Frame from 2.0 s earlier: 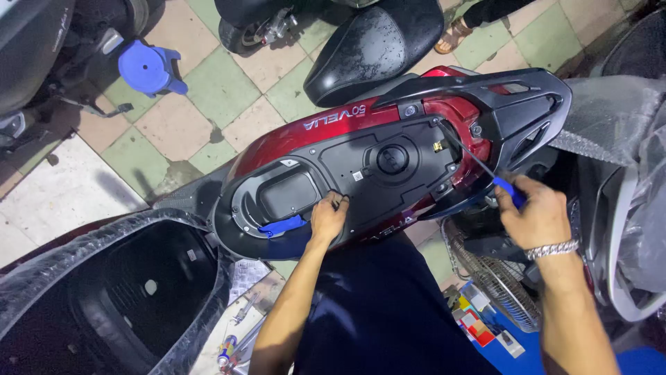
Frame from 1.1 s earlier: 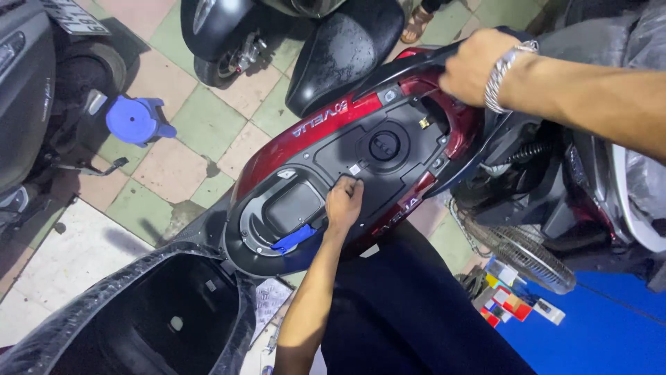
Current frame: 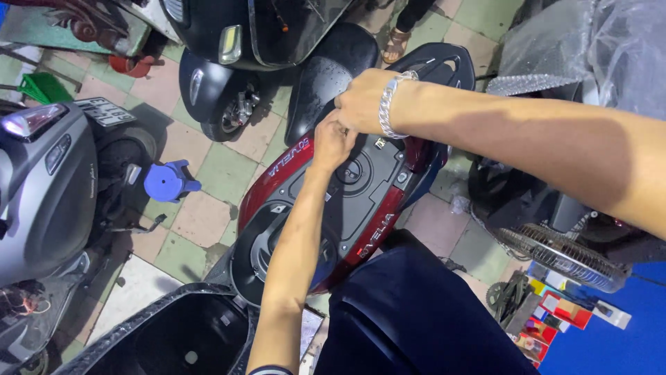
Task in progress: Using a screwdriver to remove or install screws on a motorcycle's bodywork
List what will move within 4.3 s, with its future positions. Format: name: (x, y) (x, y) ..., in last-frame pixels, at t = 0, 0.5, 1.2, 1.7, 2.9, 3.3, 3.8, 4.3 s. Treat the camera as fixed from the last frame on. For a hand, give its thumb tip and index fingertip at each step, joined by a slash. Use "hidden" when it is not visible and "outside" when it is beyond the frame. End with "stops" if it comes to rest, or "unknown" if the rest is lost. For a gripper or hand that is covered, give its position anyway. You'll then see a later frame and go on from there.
long blue-handled screwdriver: hidden hidden hidden hidden (447, 114) (468, 154) (463, 152) (431, 169)
left hand: (358, 126)/(349, 132) (355, 124)/(349, 118) (359, 120)/(356, 117) (353, 126)/(353, 129) (375, 125)/(366, 124) (359, 118)/(356, 111) (380, 141)/(387, 146) (409, 167)/(406, 166)
right hand: (355, 112)/(358, 118) (355, 122)/(362, 125) (348, 112)/(353, 109) (345, 120)/(345, 104) (418, 118)/(417, 122) (435, 152)/(437, 160) (430, 146)/(432, 154) (420, 155)/(418, 154)

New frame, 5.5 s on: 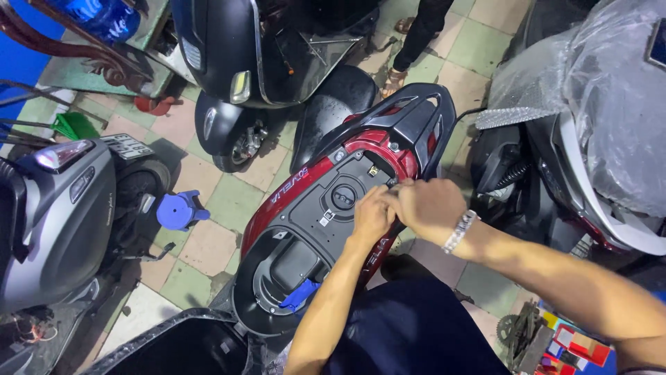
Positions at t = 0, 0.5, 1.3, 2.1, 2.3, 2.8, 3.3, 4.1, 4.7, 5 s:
long blue-handled screwdriver: (396, 191) hidden hidden hidden hidden (492, 158) (422, 207) (328, 249) (255, 216) (264, 210)
plastic-wrapped scooter seat: (172, 347) (172, 347) (172, 347) (172, 347) (172, 347) (172, 347) (172, 347) outside outside outside
left hand: (396, 204)/(389, 206) (393, 197)/(384, 207) (392, 199)/(389, 194) (388, 186)/(384, 181) (388, 193)/(382, 192) (392, 190)/(393, 186) (354, 224)/(353, 235) outside outside outside
right hand: (395, 192)/(410, 211) (389, 206)/(392, 210) (382, 208)/(385, 204) (385, 189)/(389, 194) (389, 184)/(397, 189) (472, 153)/(486, 154) (401, 197)/(415, 208) (329, 278)/(333, 274) (241, 260)/(244, 257) (258, 253)/(261, 249)

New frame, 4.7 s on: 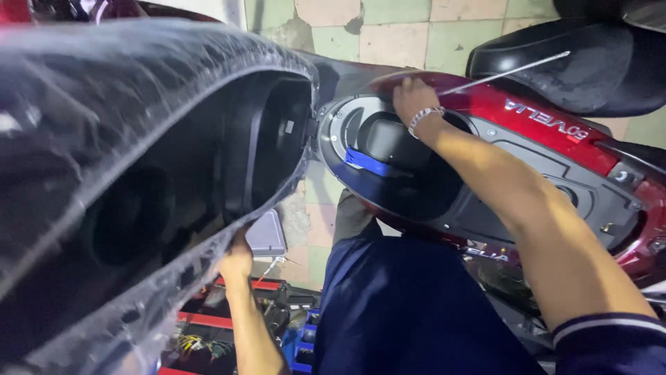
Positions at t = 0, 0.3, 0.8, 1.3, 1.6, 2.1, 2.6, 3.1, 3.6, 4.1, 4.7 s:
long blue-handled screwdriver: (473, 83) (473, 82) (447, 91) (479, 93) (496, 197) (584, 270) (596, 251) (609, 267) (604, 274) (651, 292) (447, 282)
plastic-wrapped scooter seat: (130, 187) (146, 210) (135, 196) (128, 169) (135, 184) (286, 164) stops
left hand: (230, 228)/(230, 216) (249, 241)/(244, 229) (239, 250)/(238, 239) (239, 235)/(245, 222) (241, 222)/(237, 211) (345, 207)/(345, 204) (425, 230)/(422, 210) (424, 231)/(420, 218) (485, 176)/(457, 177) (443, 181)/(429, 193) (452, 245)/(445, 259)
right hand: (400, 94)/(404, 94) (407, 102)/(413, 102) (404, 111)/(409, 112) (412, 105)/(415, 106) (437, 176)/(460, 157) (575, 255)/(597, 256) (580, 247)/(598, 246) (593, 250)/(604, 250) (588, 258)/(602, 262) (636, 271)/(640, 275) (431, 312)/(440, 315)

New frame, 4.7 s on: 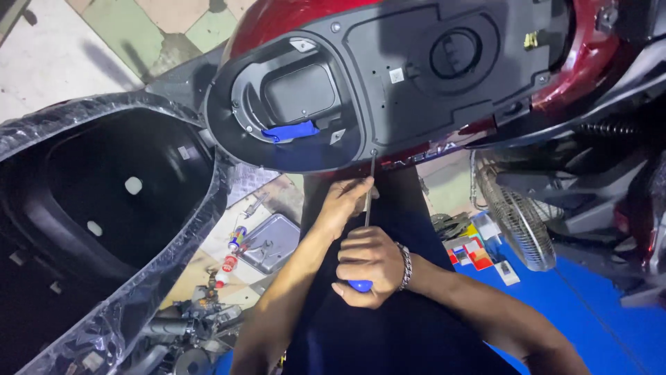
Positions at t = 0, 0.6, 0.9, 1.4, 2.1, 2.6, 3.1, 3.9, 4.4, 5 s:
long blue-handled screwdriver: (366, 227) (346, 272) (342, 249) (358, 251) (367, 255) (372, 229) (366, 234) (355, 203) (394, 200) (465, 196)
left hand: (372, 178)/(374, 196) (372, 178)/(369, 193) (372, 175)/(373, 186) (369, 200)/(368, 170) (363, 214)/(353, 215) (371, 196)/(369, 188) (372, 193)/(379, 178) (379, 175)/(372, 167) (380, 159)/(383, 153) (388, 163)/(379, 159)
right hand: (331, 283)/(352, 277) (317, 290)/(340, 282) (316, 273)/(333, 260) (331, 284)/(346, 282) (351, 273)/(343, 260) (360, 225)/(360, 204) (365, 206)/(359, 197) (362, 203)/(356, 180) unknown

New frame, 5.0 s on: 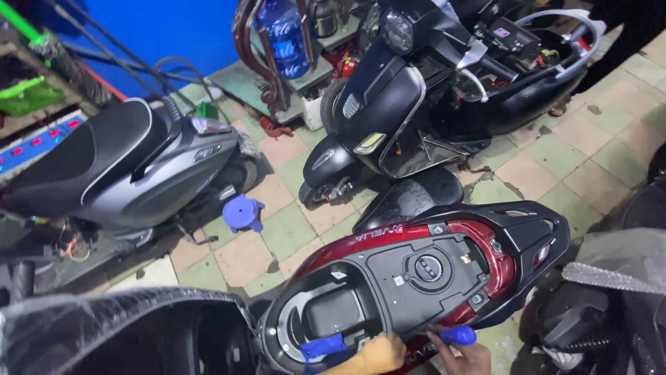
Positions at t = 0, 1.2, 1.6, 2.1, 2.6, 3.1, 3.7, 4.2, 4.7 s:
long blue-handled screwdriver: (454, 335) (358, 232) (350, 240) (348, 257) hidden hidden hidden hidden hidden
left hand: (404, 354)/(396, 352) (344, 280)/(347, 277) (355, 251)/(352, 256) (348, 255)/(346, 260) (352, 258)/(350, 262) (352, 260)/(349, 258) (350, 256)/(346, 250) (349, 259)/(344, 252) (347, 264)/(344, 259)
right hand: (430, 336)/(432, 328) (349, 245)/(351, 243) (346, 246)/(348, 243) (324, 236)/(329, 251) (334, 243)/(345, 245) (320, 243)/(327, 247) (316, 242)/(320, 246) (316, 244)/(320, 248) (321, 242)/(326, 243)

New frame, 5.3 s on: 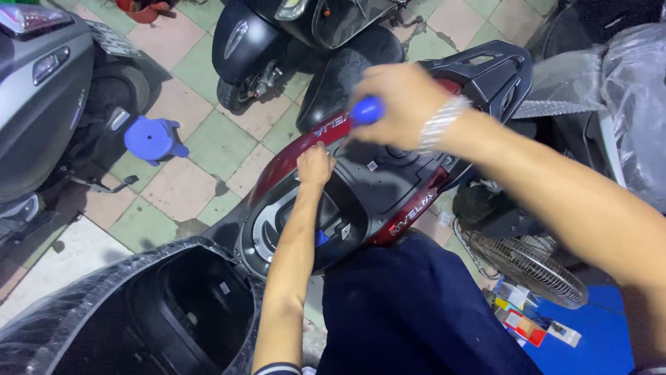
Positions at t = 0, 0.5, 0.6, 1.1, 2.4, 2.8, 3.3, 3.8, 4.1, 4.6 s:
long blue-handled screwdriver: (363, 114) (473, 116) (466, 121) (516, 57) (447, 122) (426, 118) (397, 167) (391, 168) (402, 170) (325, 165)
plastic-wrapped scooter seat: (140, 312) (140, 312) (140, 312) (140, 312) (140, 312) (140, 312) outside outside outside outside
left hand: (333, 157)/(322, 151) (322, 189)/(326, 189) (330, 189)/(336, 198) (335, 185)/(344, 194) (356, 182)/(364, 207) (333, 227)/(347, 239) outside outside outside outside
right hand: (352, 131)/(359, 116) (462, 120)/(468, 112) (460, 126)/(461, 111) (494, 68)/(504, 55) (436, 130)/(452, 123) (412, 133)/(427, 119) (350, 194)/(363, 181) (355, 194)/(361, 181) (359, 191)/(363, 185) (329, 176)/(318, 153)

